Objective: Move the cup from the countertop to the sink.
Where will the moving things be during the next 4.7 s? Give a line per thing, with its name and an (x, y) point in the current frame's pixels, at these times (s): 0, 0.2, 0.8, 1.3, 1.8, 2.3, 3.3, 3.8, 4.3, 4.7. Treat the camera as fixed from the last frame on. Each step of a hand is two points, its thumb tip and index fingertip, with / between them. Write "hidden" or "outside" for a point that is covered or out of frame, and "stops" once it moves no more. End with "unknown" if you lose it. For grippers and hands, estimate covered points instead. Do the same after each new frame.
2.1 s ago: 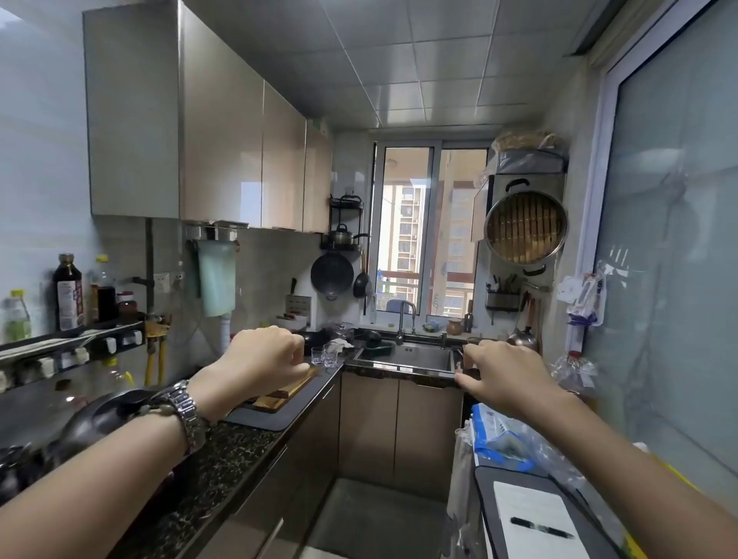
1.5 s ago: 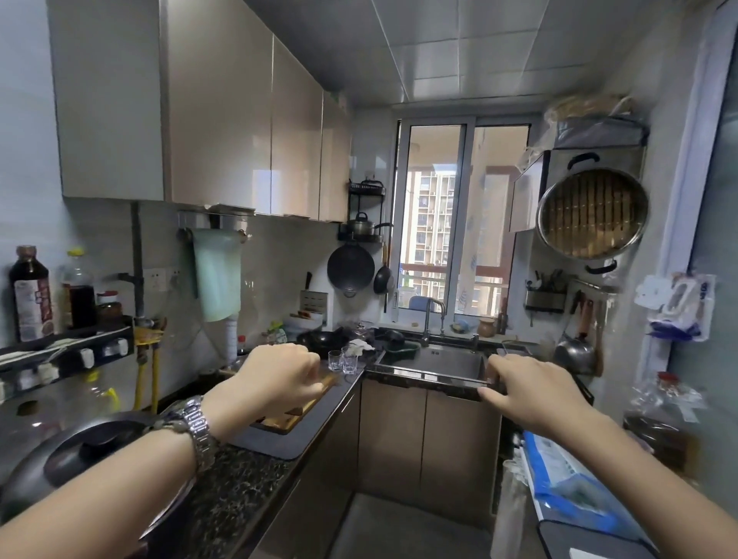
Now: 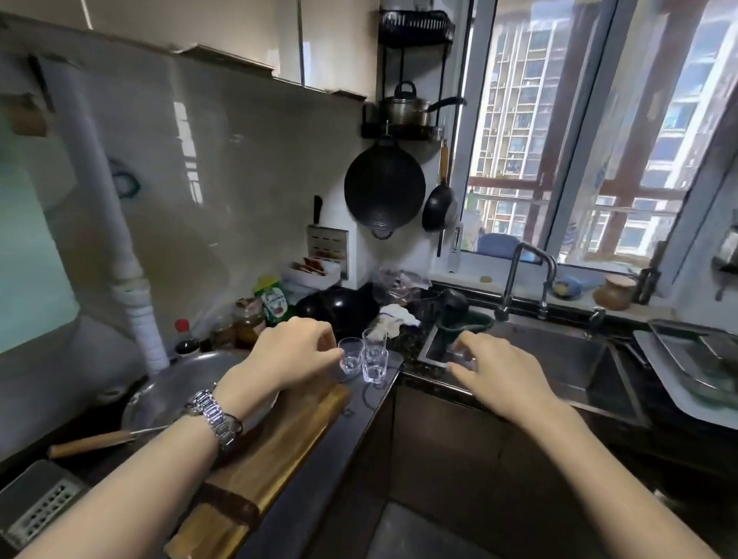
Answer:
clear glass cup: (351, 355) (351, 355) (351, 355) (351, 355) (350, 353) (351, 354) (434, 333) (464, 330) (464, 357) (460, 368)
clear glass cup: (374, 365) (374, 365) (374, 365) (374, 365) (375, 364) (375, 363) (481, 350) (501, 347) (491, 362) (488, 375)
left hand: (345, 345)/(334, 343) (350, 338)/(338, 338) (358, 337)/(353, 336) (355, 348)/(343, 336) (358, 356)/(341, 339) (359, 356)/(344, 339) (451, 340)/(432, 319) (475, 336)/(461, 318) (474, 360)/(458, 345) (469, 373)/(457, 357)
right hand: (444, 355)/(452, 344) (425, 342)/(432, 334) (412, 328)/(411, 322) (377, 352)/(390, 334) (362, 363)/(380, 344) (361, 361)/(378, 344) (470, 351)/(483, 332) (489, 345)/(504, 331) (481, 358)/(491, 345) (480, 370)/(486, 361)

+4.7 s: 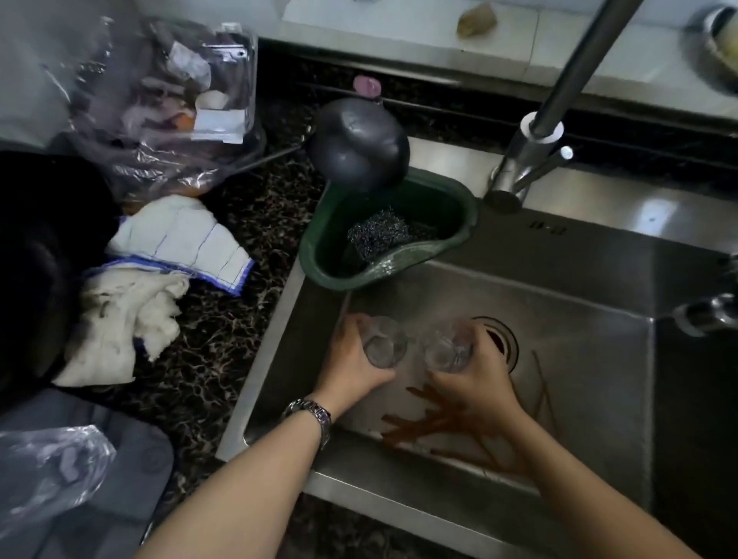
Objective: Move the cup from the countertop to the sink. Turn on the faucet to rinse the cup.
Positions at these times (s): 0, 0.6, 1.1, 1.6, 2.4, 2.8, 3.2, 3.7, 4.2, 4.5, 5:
clear glass cup: (48, 473) (48, 473) (48, 473) (48, 473) (48, 473) (48, 473) (42, 459) (45, 462) (212, 489) (455, 497) (612, 478)
left hand: (398, 373)/(373, 324) (397, 368)/(372, 320) (400, 365)/(371, 317) (379, 388)/(366, 349) (53, 544)/(54, 499) outside outside outside (72, 544)/(71, 498) (319, 519)/(311, 475) (496, 418)/(489, 379)
right hand: (426, 369)/(447, 326) (427, 359)/(442, 318) (424, 357)/(441, 317) (474, 366)/(489, 332) (228, 461)/(224, 390) outside/(3, 423) outside outside outside/(171, 469) outside/(452, 483) (568, 555)/(639, 452)

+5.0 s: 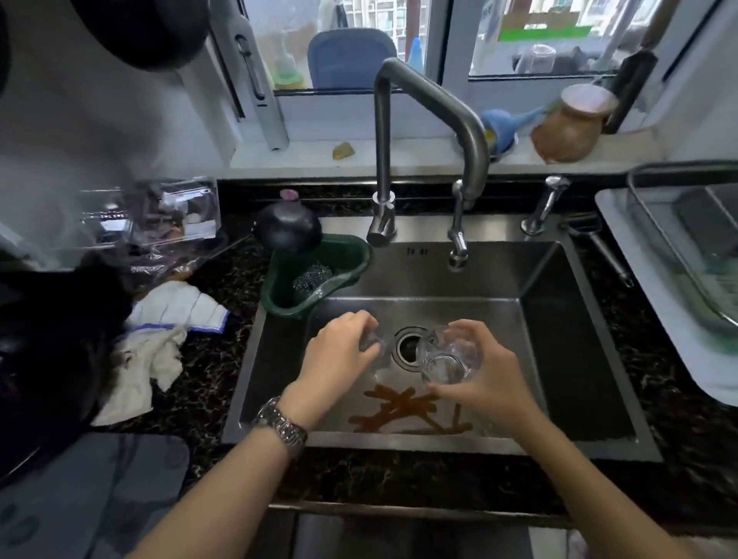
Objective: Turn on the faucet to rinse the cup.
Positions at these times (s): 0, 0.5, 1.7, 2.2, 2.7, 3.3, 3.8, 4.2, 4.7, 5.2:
clear glass cup: (449, 356) (409, 326) (415, 323) (414, 325) (412, 326) (419, 333) (447, 342) (466, 338) (467, 326) (458, 311)
left hand: (380, 340)/(375, 323) (379, 239)/(374, 213) (384, 218)/(386, 217) (383, 221)/(384, 218) (383, 221)/(383, 220) (390, 230)/(384, 215) (435, 324)/(426, 320) (442, 332)/(444, 322) (456, 312)/(444, 309) (476, 302)/(435, 287)
right hand: (423, 390)/(443, 329) (386, 343)/(409, 297) (389, 339)/(413, 295) (388, 341)/(412, 297) (387, 344)/(411, 298) (393, 349)/(418, 304) (417, 361)/(442, 315) (446, 362)/(470, 300) (456, 351)/(470, 311) (451, 325)/(469, 291)

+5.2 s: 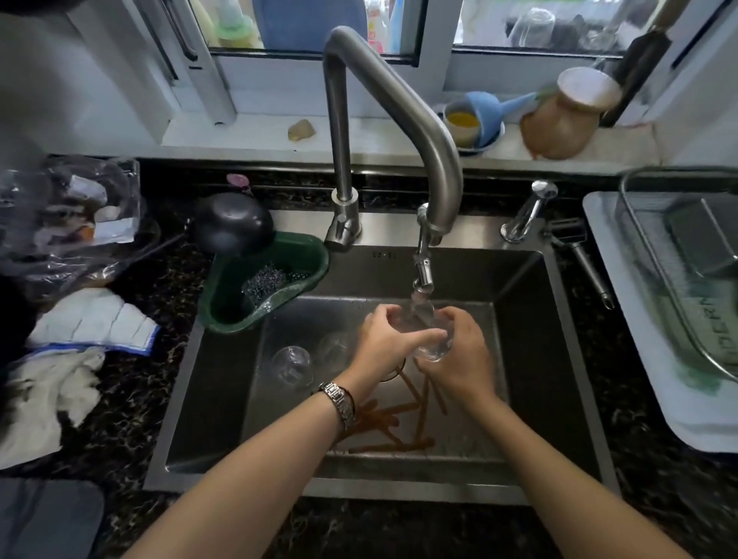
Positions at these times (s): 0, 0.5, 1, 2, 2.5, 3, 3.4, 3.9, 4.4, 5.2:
clear glass cup: (424, 332) (425, 328) (420, 320) (423, 321) (424, 329) (423, 322) (424, 327) (421, 326) (413, 332) (408, 322)
left hand: (443, 332)/(401, 305) (425, 348)/(409, 298) (430, 343)/(396, 291) (428, 347)/(415, 293) (437, 336)/(407, 301) (430, 343)/(413, 291) (420, 352)/(411, 298) (429, 330)/(411, 299) (406, 344)/(395, 304) (403, 331)/(390, 302)
right hand: (415, 352)/(437, 313) (424, 364)/(420, 310) (416, 348)/(429, 303) (422, 354)/(427, 308) (419, 354)/(436, 311) (423, 358)/(422, 306) (421, 359)/(425, 311) (420, 357)/(431, 313) (419, 354)/(423, 307) (418, 351)/(424, 309)

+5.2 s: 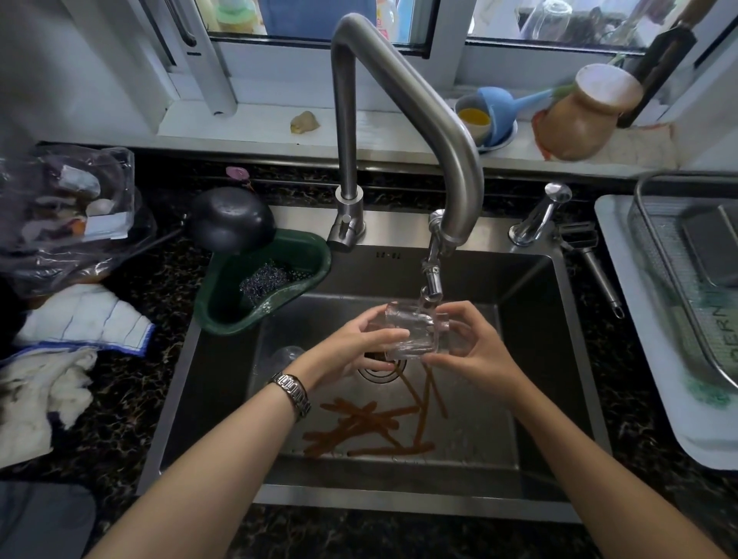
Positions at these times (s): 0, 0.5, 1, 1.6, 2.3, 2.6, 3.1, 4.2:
clear glass cup: (413, 328) (412, 328) (409, 331) (412, 329) (415, 331) (413, 333) (423, 369) (540, 419)
left hand: (407, 337)/(393, 305) (403, 354)/(397, 303) (401, 334)/(390, 293) (402, 347)/(396, 301) (403, 342)/(400, 306) (405, 346)/(400, 307) (414, 383)/(409, 331) (414, 413)/(420, 385)
right hand: (423, 359)/(429, 316) (431, 343)/(431, 306) (422, 357)/(429, 312) (427, 334)/(425, 306) (427, 349)/(432, 307) (427, 359)/(432, 315) (439, 387)/(446, 344) (502, 432)/(536, 390)

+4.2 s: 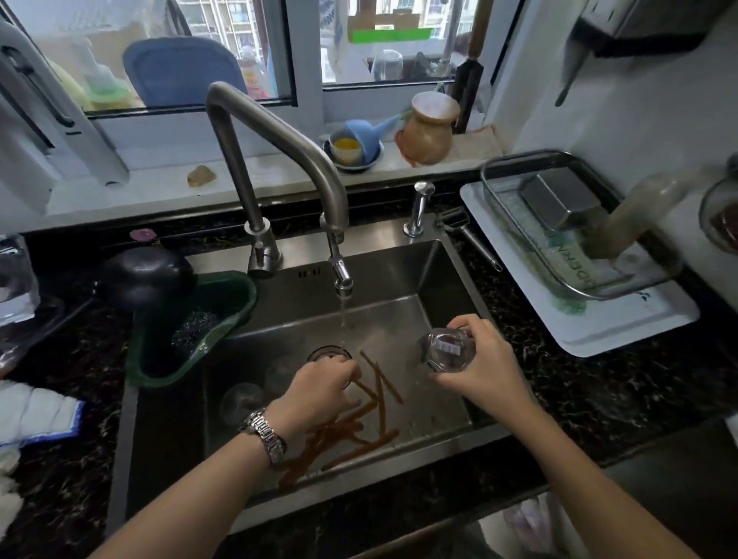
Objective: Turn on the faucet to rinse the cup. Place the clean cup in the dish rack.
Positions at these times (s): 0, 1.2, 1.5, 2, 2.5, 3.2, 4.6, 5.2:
clear glass cup: (284, 376) (284, 376) (284, 376) (284, 376) (284, 376) (284, 376) (291, 373) (331, 353)
clear glass cup: (447, 349) (637, 234) (608, 244) (601, 247) (585, 248) (558, 250) stops
left hand: (363, 393)/(363, 370) (531, 278)/(526, 264) (520, 280)/(514, 266) (514, 284)/(507, 269) (489, 293)/(479, 279) (343, 384)/(336, 370) (303, 385)/(287, 349) (348, 363)/(317, 326)
right hand: (430, 376)/(444, 334) (606, 253)/(629, 223) (582, 263)/(600, 233) (579, 266)/(597, 237) (555, 250)/(563, 223) (396, 345)/(391, 316) (355, 383)/(359, 359) (353, 399)/(349, 345)

